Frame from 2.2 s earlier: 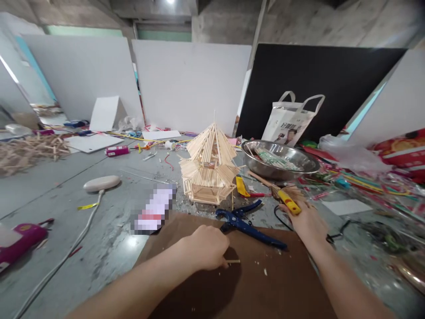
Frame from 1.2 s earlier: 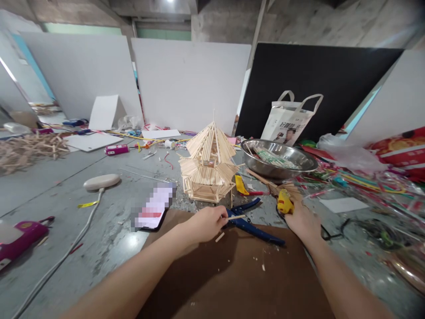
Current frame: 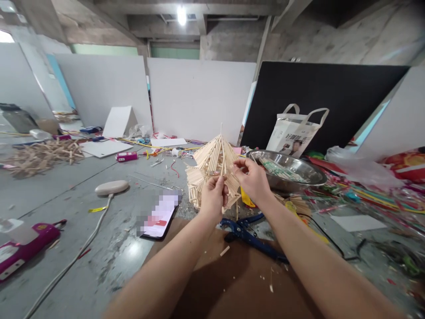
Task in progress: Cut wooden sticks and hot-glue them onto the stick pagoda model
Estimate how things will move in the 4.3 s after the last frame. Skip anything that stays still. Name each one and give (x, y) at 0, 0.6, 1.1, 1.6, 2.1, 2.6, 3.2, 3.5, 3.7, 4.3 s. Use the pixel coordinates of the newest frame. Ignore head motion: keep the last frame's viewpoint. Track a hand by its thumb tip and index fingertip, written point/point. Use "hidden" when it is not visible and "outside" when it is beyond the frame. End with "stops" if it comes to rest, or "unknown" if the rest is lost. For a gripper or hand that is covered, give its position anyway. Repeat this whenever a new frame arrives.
thin wooden stick: (224, 170) (221, 162) stops
left hand: (225, 174)/(226, 179) (220, 166)/(221, 176) (223, 170)/(218, 176) (222, 168)/(222, 175) (220, 168)/(223, 175) (221, 169)/(224, 176) (220, 172)/(222, 174) stops
right hand: (233, 166)/(233, 165) (222, 160)/(225, 149) stops

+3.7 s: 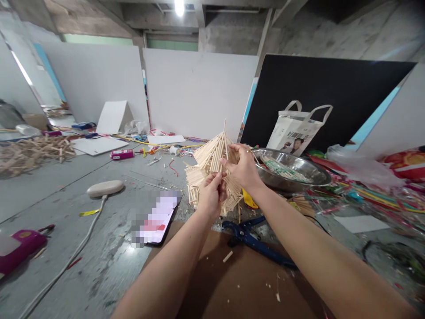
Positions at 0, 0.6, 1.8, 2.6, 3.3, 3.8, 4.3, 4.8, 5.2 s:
blue-handled cutter: (247, 235) (247, 235) (247, 235) (254, 236) (280, 222) (290, 230) (256, 236) (249, 249) (246, 251)
thin wooden stick: (221, 162) (221, 162) (221, 163) (252, 201) (249, 241) (260, 256) (231, 222) (242, 236) (243, 240)
left hand: (223, 172)/(225, 175) (224, 172)/(225, 176) (224, 173)/(223, 176) (247, 213)/(244, 220) (238, 253)/(238, 256) (245, 262)/(245, 264) (222, 237)/(221, 241) (231, 248)/(227, 256) (235, 254)/(230, 256)
right hand: (223, 159)/(229, 147) (223, 158)/(229, 147) (221, 158)/(228, 147) (264, 245)/(264, 241) (273, 245)/(265, 236) (276, 256)/(260, 245) (267, 256)/(259, 227) (259, 265)/(248, 235) (258, 267)/(247, 239)

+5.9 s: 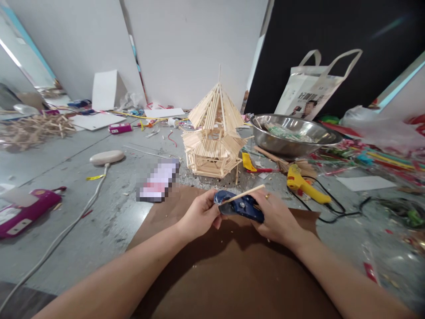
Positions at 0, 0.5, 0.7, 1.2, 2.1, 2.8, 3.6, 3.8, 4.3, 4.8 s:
left hand: (228, 202)/(223, 206) (226, 203)/(222, 209) (226, 203)/(222, 208) (224, 205)/(226, 210) (223, 206)/(225, 218) (220, 207)/(227, 210) (223, 208)/(226, 218) (223, 208)/(226, 218) (222, 209)/(225, 219) (216, 213)/(223, 222)
right hand: (254, 214)/(246, 198) (256, 216)/(247, 198) (255, 215)/(246, 197) (255, 216)/(244, 193) (255, 218)/(240, 192) (253, 216)/(241, 191) (254, 217)/(242, 195) stops

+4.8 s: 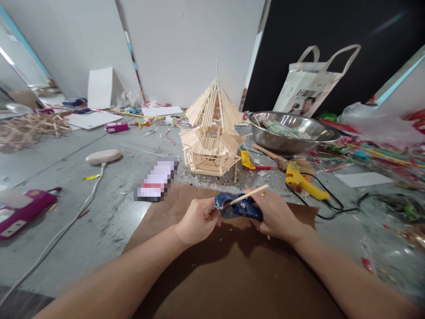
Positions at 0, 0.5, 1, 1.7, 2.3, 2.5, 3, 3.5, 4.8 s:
left hand: (214, 211)/(222, 220) (221, 207)/(223, 218) (219, 202)/(223, 204) (224, 208)/(222, 220) (220, 209)/(223, 218) (221, 209)/(223, 220) (220, 209)/(221, 220) stops

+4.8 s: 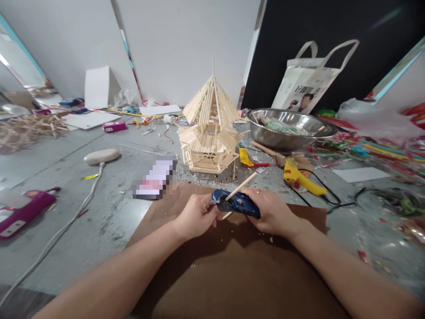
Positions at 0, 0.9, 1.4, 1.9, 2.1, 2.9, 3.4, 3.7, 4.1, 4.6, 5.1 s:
blue-handled cutter: (238, 203) (236, 197) (238, 196) (239, 186) (243, 191) stops
thin wooden stick: (238, 189) (239, 190) (225, 200) (231, 184) (236, 190) (233, 207) (233, 211) (234, 213) (234, 211) (234, 211) (234, 225)
left hand: (219, 207)/(218, 218) (229, 205)/(222, 218) (213, 195)/(218, 196) (228, 203)/(224, 216) (230, 206)/(223, 220) (230, 213)/(232, 207) (227, 213)/(227, 214) (224, 214)/(225, 215) (224, 213)/(224, 217) (228, 211)/(224, 220) (236, 227)/(230, 238)
right hand: (249, 211)/(239, 196) (251, 206)/(233, 186) (254, 204)/(234, 185) (245, 198)/(243, 181) (248, 195)/(246, 184) (237, 210)/(235, 213) (237, 207)/(242, 225) (237, 206)/(248, 224) (239, 206)/(247, 224) (240, 206)/(246, 223) (237, 228)/(246, 238)

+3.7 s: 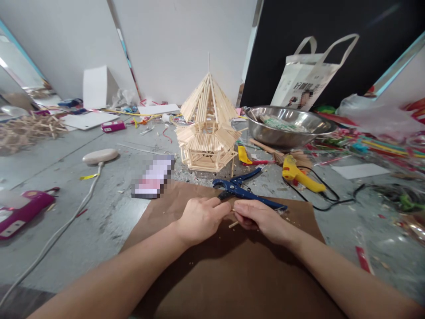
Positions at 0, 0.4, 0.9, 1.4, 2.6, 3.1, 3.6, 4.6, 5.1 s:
blue-handled cutter: (242, 190) (242, 190) (242, 190) (242, 190) (242, 190) (242, 190) (238, 184) (266, 169) (270, 171)
thin wooden stick: (232, 210) (232, 209) (231, 208) (231, 222) (228, 205) (215, 188) (210, 188) (208, 194) (212, 205)
left hand: (222, 211)/(223, 213) (222, 210)/(222, 215) (225, 208)/(222, 217) (233, 224)/(227, 235) (229, 203)/(226, 214) (219, 191)/(217, 198) (218, 192)/(215, 198) (219, 193)/(218, 186) (226, 202)/(222, 205)
right hand: (234, 204)/(245, 221) (236, 204)/(245, 221) (237, 204)/(243, 220) (234, 225)/(243, 235) (238, 204)/(237, 213) (236, 202)/(233, 197) (250, 191)/(251, 187) (258, 189)/(246, 185) (265, 194)/(243, 183)

